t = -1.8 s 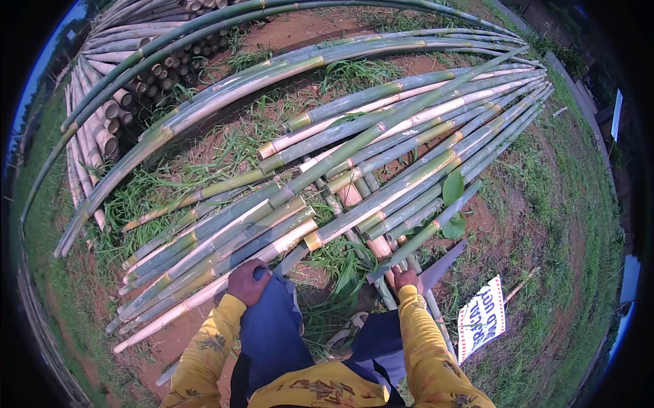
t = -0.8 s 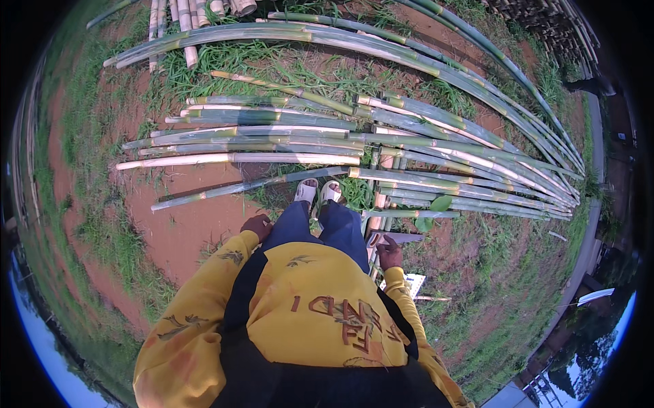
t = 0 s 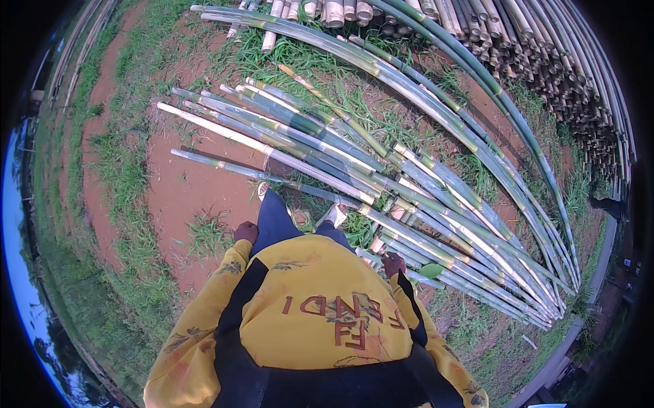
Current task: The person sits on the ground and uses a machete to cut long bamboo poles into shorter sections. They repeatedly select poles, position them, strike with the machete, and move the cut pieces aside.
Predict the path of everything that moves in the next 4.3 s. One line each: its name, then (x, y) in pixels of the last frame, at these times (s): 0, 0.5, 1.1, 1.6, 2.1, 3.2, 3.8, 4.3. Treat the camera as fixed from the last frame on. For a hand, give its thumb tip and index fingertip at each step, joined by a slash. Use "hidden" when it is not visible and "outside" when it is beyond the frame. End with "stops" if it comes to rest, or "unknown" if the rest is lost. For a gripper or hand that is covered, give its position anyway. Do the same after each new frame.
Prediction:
long mottled green bamboo pole: (424, 94) (424, 94) (424, 94) (424, 94) (424, 94) (452, 120) (463, 117) (496, 138)
left hand: (254, 225)/(253, 226) (246, 250)/(245, 246) (252, 150)/(255, 149) (280, 154)/(275, 152) (336, 124)/(329, 133) (405, 90)/(396, 91) (412, 86)/(400, 86) (409, 92)/(404, 86)
right hand: (379, 258)/(384, 252) (364, 211)/(368, 203) (321, 274)/(325, 274) (345, 258)/(351, 256) (330, 272)/(329, 267) (361, 190)/(356, 198) (350, 177)/(345, 185) (355, 187)/(350, 194)

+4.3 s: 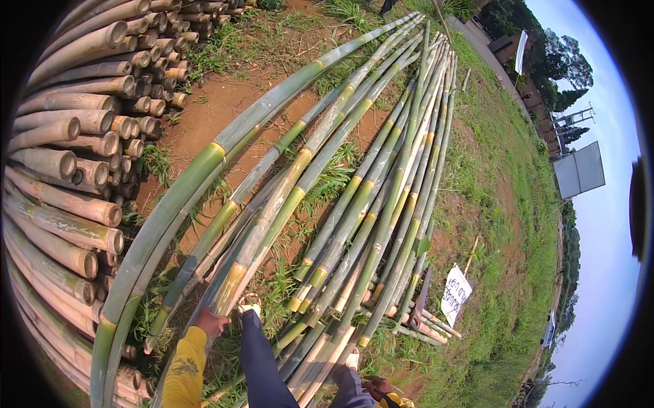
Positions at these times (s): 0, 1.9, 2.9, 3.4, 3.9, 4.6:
long mottled green bamboo pole: (296, 168) (427, 313) (389, 396) (423, 308) (441, 298) (445, 318)
left hand: (229, 319)/(215, 312) outside outside outside outside (424, 348)/(410, 345)
right hand: (362, 382)/(363, 378) (426, 346)/(424, 339) (426, 304)/(420, 292) (444, 278)/(426, 278) (433, 265)/(431, 266) (405, 407)/(401, 406)

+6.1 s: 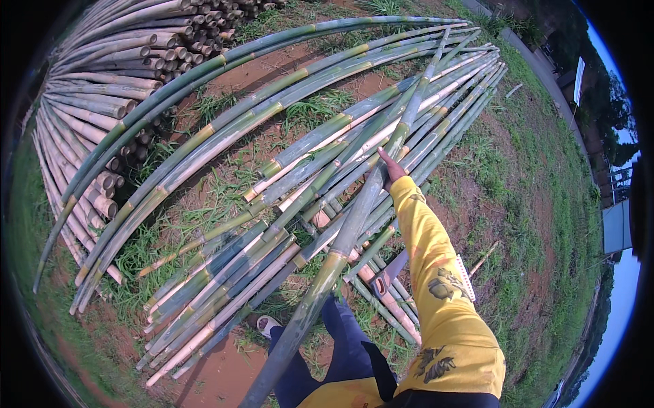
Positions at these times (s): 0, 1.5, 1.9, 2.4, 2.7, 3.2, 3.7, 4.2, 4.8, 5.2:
short green bamboo piece: (377, 245) (377, 245) (377, 245) (377, 245) (377, 245) (377, 245) (377, 245) (377, 245) (387, 241) (408, 252)
long mottled green bamboo pole: (365, 202) (411, 240) (359, 240) (352, 213) (343, 215) (343, 215) (343, 215) (343, 215) (349, 194) (344, 201)
left hand: outside outside (247, 358)/(238, 344) (347, 216)/(343, 205) (350, 300)/(350, 285) (288, 396)/(285, 393) (261, 383)/(265, 382) (221, 316)/(210, 306) (217, 317)/(206, 309) (224, 312)/(214, 303)
right hand: (379, 148)/(373, 157) (431, 187)/(424, 189) (455, 206)/(457, 196) (426, 346)/(433, 334) (370, 347)/(369, 326) (337, 389)/(334, 381) (336, 399)/(334, 394) (400, 271)/(403, 266) (374, 253)/(380, 257) (389, 278)/(394, 275)

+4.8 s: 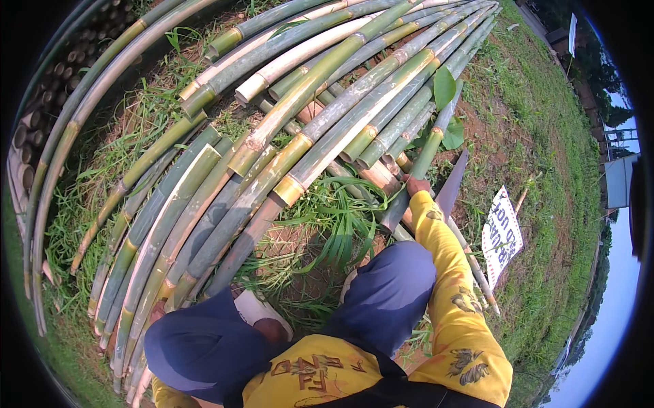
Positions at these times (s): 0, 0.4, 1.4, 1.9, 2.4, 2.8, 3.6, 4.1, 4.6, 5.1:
handsaw with wooden handle: (450, 191) (450, 191) (450, 191) (450, 191) (450, 191) (439, 203) (429, 107) (244, 154) (241, 158) (238, 154)
short green bamboo piece: (429, 151) (481, 154) (318, 116) (299, 94) (318, 103) stops
long mottled green bamboo pole: (353, 94) (350, 88) (302, 32) (291, 40) (268, 53) (279, 49) (301, 39) (302, 39) (302, 40) (296, 41)
left hand: (172, 320)/(156, 309) (172, 313)/(156, 300) (161, 174)/(158, 160) (172, 169)/(163, 155) (168, 170)/(155, 137) (171, 117)/(162, 103) (188, 145)/(161, 129) (195, 149)/(180, 144) (187, 148)/(180, 147) (183, 151)/(181, 150)
right hand: (406, 177)/(414, 184) (445, 212)/(451, 207) (405, 219)/(414, 191) (386, 166)/(391, 125) (455, 149)/(469, 134) (417, 239)/(428, 224) (477, 191)/(480, 180) (302, 223)/(314, 217) (281, 228)/(284, 213) (283, 222)/(277, 207)

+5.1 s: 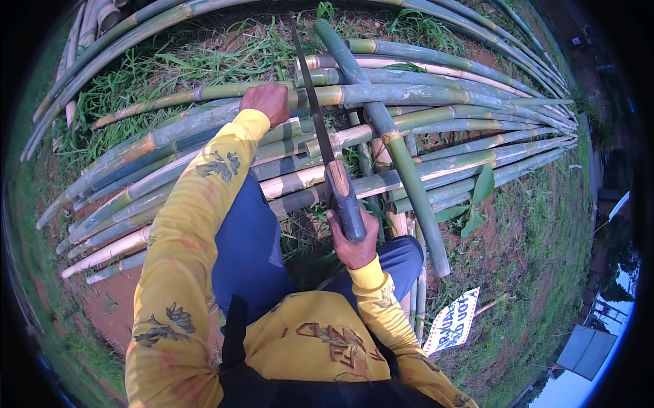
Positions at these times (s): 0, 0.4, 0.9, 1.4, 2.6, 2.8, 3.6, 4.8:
handsaw with wooden handle: (326, 148) (321, 140) (333, 183) (330, 181) (335, 197) (324, 122) (325, 136) (306, 165)
long mottled green bamboo pole: (414, 95) (413, 95) (412, 94) (413, 95) (411, 94) (420, 93) (418, 95) (399, 94)
left hand: (278, 109)/(275, 106) (278, 109)/(275, 105) (276, 109)/(273, 104) (277, 111)/(274, 107) (276, 107)/(273, 101) (283, 103)/(279, 97) (281, 103)/(276, 98) (264, 112)/(260, 105)
right hand: (331, 218)/(334, 206) (326, 208)/(331, 204) (340, 260)/(344, 238) (339, 267)/(343, 249) (346, 278)/(350, 262) (329, 197)/(332, 188) (332, 201)/(338, 203) (316, 234)/(316, 222)

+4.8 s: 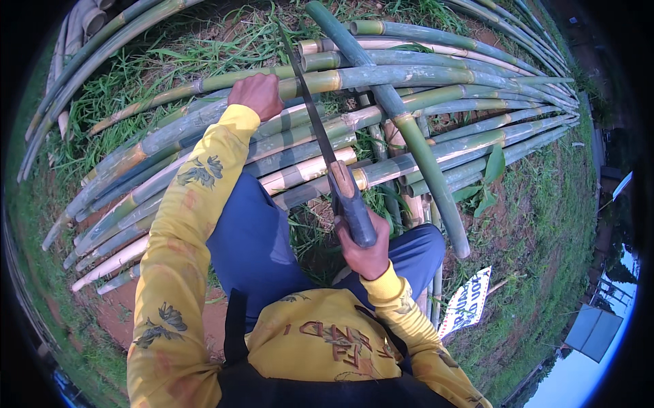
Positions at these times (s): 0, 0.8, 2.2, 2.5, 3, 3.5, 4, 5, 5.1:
handsaw with wooden handle: (327, 153) (342, 229) (481, 272) (460, 257) (475, 275) stops
short green bamboo piece: (403, 119) (403, 119) (403, 119) (403, 119) (403, 119) (436, 159) (493, 263) (461, 204) (461, 204)
long mottled green bamboo pole: (413, 74) (411, 74) (411, 74) (411, 74) (425, 69) (440, 61) (442, 106) (461, 139) (461, 139)
mottled bamboo offcut: hidden (157, 152) (301, 130) (301, 130) hidden hidden hidden hidden hidden
left hand: (272, 99)/(267, 92) (275, 108)/(271, 98) (238, 78)/(237, 68) (279, 59)/(273, 50) (316, 95)/(301, 57) (324, 68)/(310, 52) (371, 127)/(349, 107) (294, 115)/(291, 108) (290, 115)/(288, 106)
right hand: (340, 225)/(339, 212) (347, 269)/(345, 251) (454, 278)/(466, 276) (419, 269)/(433, 265) (445, 213)/(473, 190) (467, 242)/(479, 230) (436, 345)/(452, 339) (425, 220)/(430, 213) (426, 220)/(433, 213)

